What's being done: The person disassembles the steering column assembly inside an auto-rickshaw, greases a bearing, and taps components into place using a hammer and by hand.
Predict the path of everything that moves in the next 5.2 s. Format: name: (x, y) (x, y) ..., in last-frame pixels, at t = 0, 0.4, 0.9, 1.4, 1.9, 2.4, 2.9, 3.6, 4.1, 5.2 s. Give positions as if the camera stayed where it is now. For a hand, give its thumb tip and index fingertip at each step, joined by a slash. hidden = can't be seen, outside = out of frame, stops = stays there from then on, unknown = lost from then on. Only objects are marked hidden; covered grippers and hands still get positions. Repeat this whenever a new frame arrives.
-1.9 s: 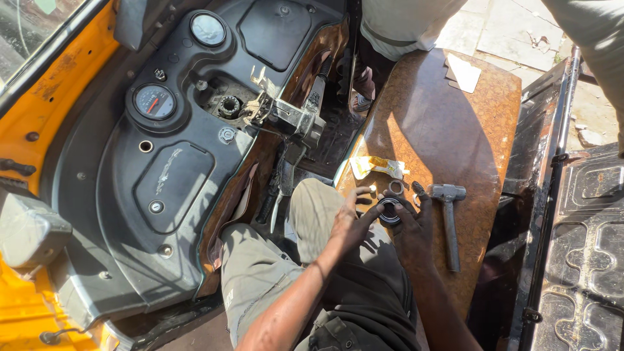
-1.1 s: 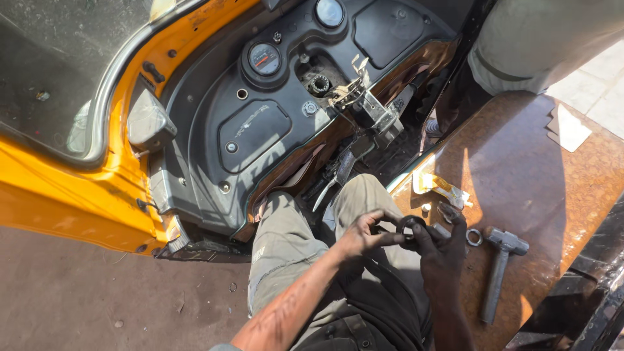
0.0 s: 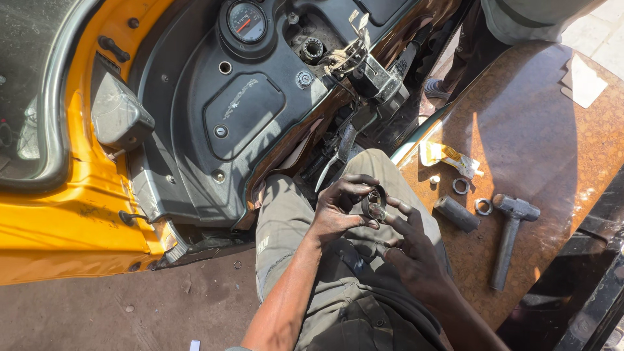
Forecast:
round steel bearing race: (373, 203) (380, 210) (371, 209) (366, 204) (374, 217) (364, 203) (363, 192) (357, 179) (360, 184) (363, 189)
yellow and white grease tube: (449, 157) (449, 157) (449, 157) (449, 157) (449, 157) (449, 157) (449, 157) (493, 144) (400, 177) (436, 166)
left hand: (375, 225)/(368, 189) (378, 231)/(375, 198) (367, 230)/(369, 192) (361, 224)/(367, 186) (360, 234)/(377, 200) (356, 220)/(362, 186) (358, 213)/(352, 181) (348, 195)/(347, 168) (350, 196)/(352, 168) (356, 191)/(358, 174)
right hand: (386, 252)/(375, 211) (394, 240)/(380, 211) (397, 242)/(377, 218) (399, 237)/(381, 214) (382, 257)/(372, 226) (390, 240)/(397, 204) (479, 189)/(495, 191) (527, 152)/(521, 137) (398, 189)/(394, 161) (383, 165)/(387, 159)

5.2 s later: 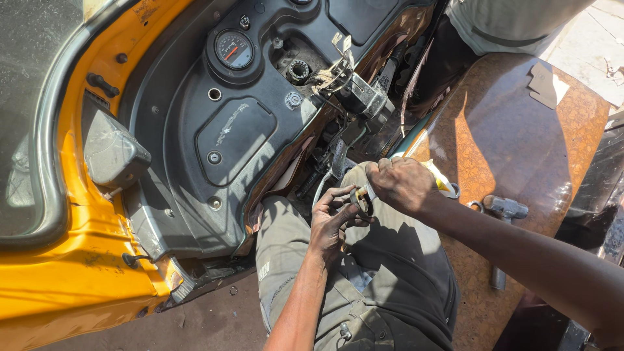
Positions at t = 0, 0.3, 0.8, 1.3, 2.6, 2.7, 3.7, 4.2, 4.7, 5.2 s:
round steel bearing race: (362, 203) (356, 202) (351, 200) (348, 201) (360, 209) (360, 205) (349, 205) (355, 220) (345, 198) (337, 195)
yellow and white grease tube: (429, 175) (427, 181) (425, 179) (424, 184) (460, 188) stops
left hand: (355, 206)/(355, 188) (354, 214)/(345, 191) (351, 218)/(338, 192) (356, 221)/(336, 198) (353, 222)/(350, 194) (357, 226)/(348, 198) (332, 200)/(347, 192) (335, 202)/(356, 203) (342, 214)/(333, 187) (337, 216)/(325, 192)
right hand: (377, 177)/(381, 171) (372, 185)/(374, 178) (369, 189)/(369, 178) (372, 192)/(372, 183) (378, 242)/(362, 209) (363, 259)/(361, 212) (364, 262)/(350, 219) (388, 215)/(364, 209) (342, 246)/(359, 194) (340, 257)/(347, 204)

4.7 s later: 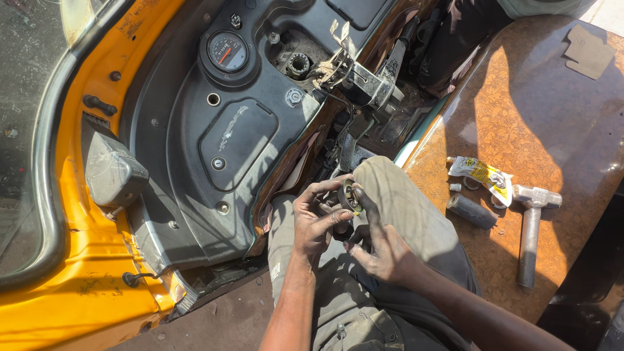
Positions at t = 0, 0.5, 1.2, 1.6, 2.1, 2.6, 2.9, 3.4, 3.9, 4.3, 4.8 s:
round steel bearing race: (350, 198) (339, 197) (343, 200) (344, 196) (339, 202) (337, 190) (307, 116) (307, 67) (305, 67) (305, 71) (297, 61)
left hand: (348, 215)/(337, 187) (343, 217)/(328, 193) (347, 225)/(332, 204) (349, 222)/(339, 197) (318, 194)/(342, 183) (327, 195)/(334, 175) (315, 142)/(298, 110) (294, 78)/(305, 68) (299, 80)/(301, 81) (295, 86)/(298, 87) (252, 78)/(239, 50)
right hand: (351, 246)/(365, 192) (347, 259)/(354, 203) (341, 254)/(343, 208) (345, 244)/(348, 206) (385, 234)/(339, 210) (370, 220)/(345, 184) (349, 231)/(346, 195) (354, 200)/(351, 180) (364, 209)/(359, 193) (361, 207)/(356, 187) (305, 94)/(305, 78)

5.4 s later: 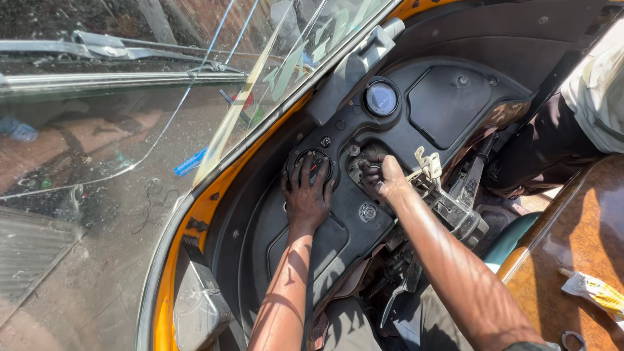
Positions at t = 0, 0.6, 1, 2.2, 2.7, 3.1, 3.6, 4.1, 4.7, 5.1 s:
left hand: (332, 183)/(326, 159) (332, 183)/(327, 159) (330, 182)/(323, 161) outside outside outside (322, 257)/(313, 243) (341, 261)/(317, 240) (347, 252)/(327, 235) (350, 251)/(332, 228)
right hand: (367, 161)/(365, 163) (392, 180)/(394, 177) (381, 191)/(385, 189) (450, 298)/(439, 252) outside outside (570, 332)/outside (456, 279)/(450, 266) (412, 303)/(402, 292) (375, 277)/(367, 270)

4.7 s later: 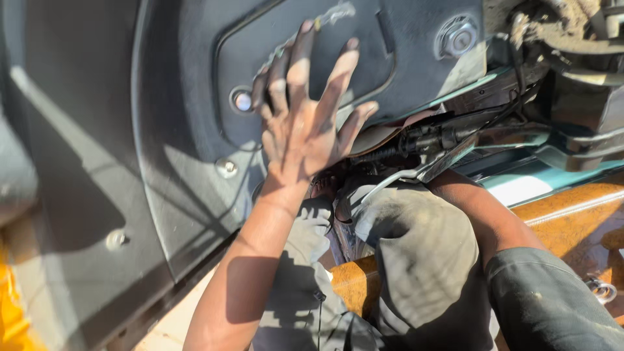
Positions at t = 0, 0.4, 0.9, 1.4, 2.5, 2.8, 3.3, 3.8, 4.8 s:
thin metal ring: hidden hidden hidden hidden hidden hidden (490, 148) (586, 218) (369, 280)
left hand: (372, 100)/(352, 54) (377, 101)/(368, 42) (381, 110)/(374, 54) (384, 120)/(374, 63) (376, 84)/(357, 28) (377, 65)/(354, 21) (386, 82)/(374, 30) (361, 84)/(341, 33) (367, 287)/(381, 282)
right hand: (402, 172)/(397, 159) (375, 133)/(371, 120) (361, 125)/(357, 115) (356, 131)/(353, 122) (389, 156)/(384, 147) (463, 168)/(472, 161) (475, 149)/(486, 150) (564, 214)/(582, 217) (378, 287)/(400, 264)

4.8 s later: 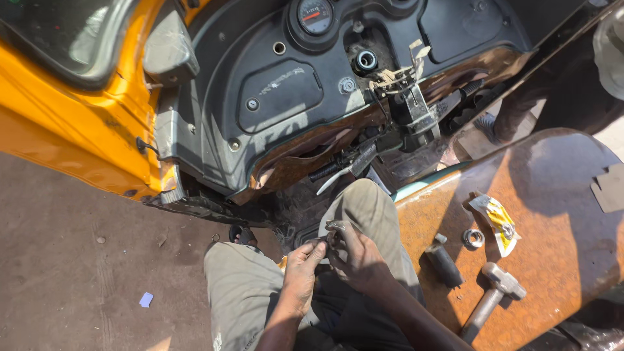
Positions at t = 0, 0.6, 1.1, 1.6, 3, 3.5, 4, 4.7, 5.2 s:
thin metal ring: (325, 244) (291, 260) (282, 285) (280, 280) (295, 241) (381, 219) (369, 224) (395, 228) (450, 232)
left hand: (323, 244)/(333, 244) (291, 275)/(302, 273) (283, 295)/(291, 294) (269, 285)/(287, 271) (289, 247)/(298, 248) (380, 218)/(372, 204) (361, 225)/(360, 212) (375, 230)/(373, 212) (310, 220)/(313, 207)
right hand: (333, 260)/(343, 224) (297, 279)/(290, 248) (284, 295)/(281, 264) (316, 260)/(314, 226) (571, 197)/outside (395, 237)/(405, 206) (367, 239)/(375, 214) (394, 243)/(403, 215) (461, 221)/(480, 203)

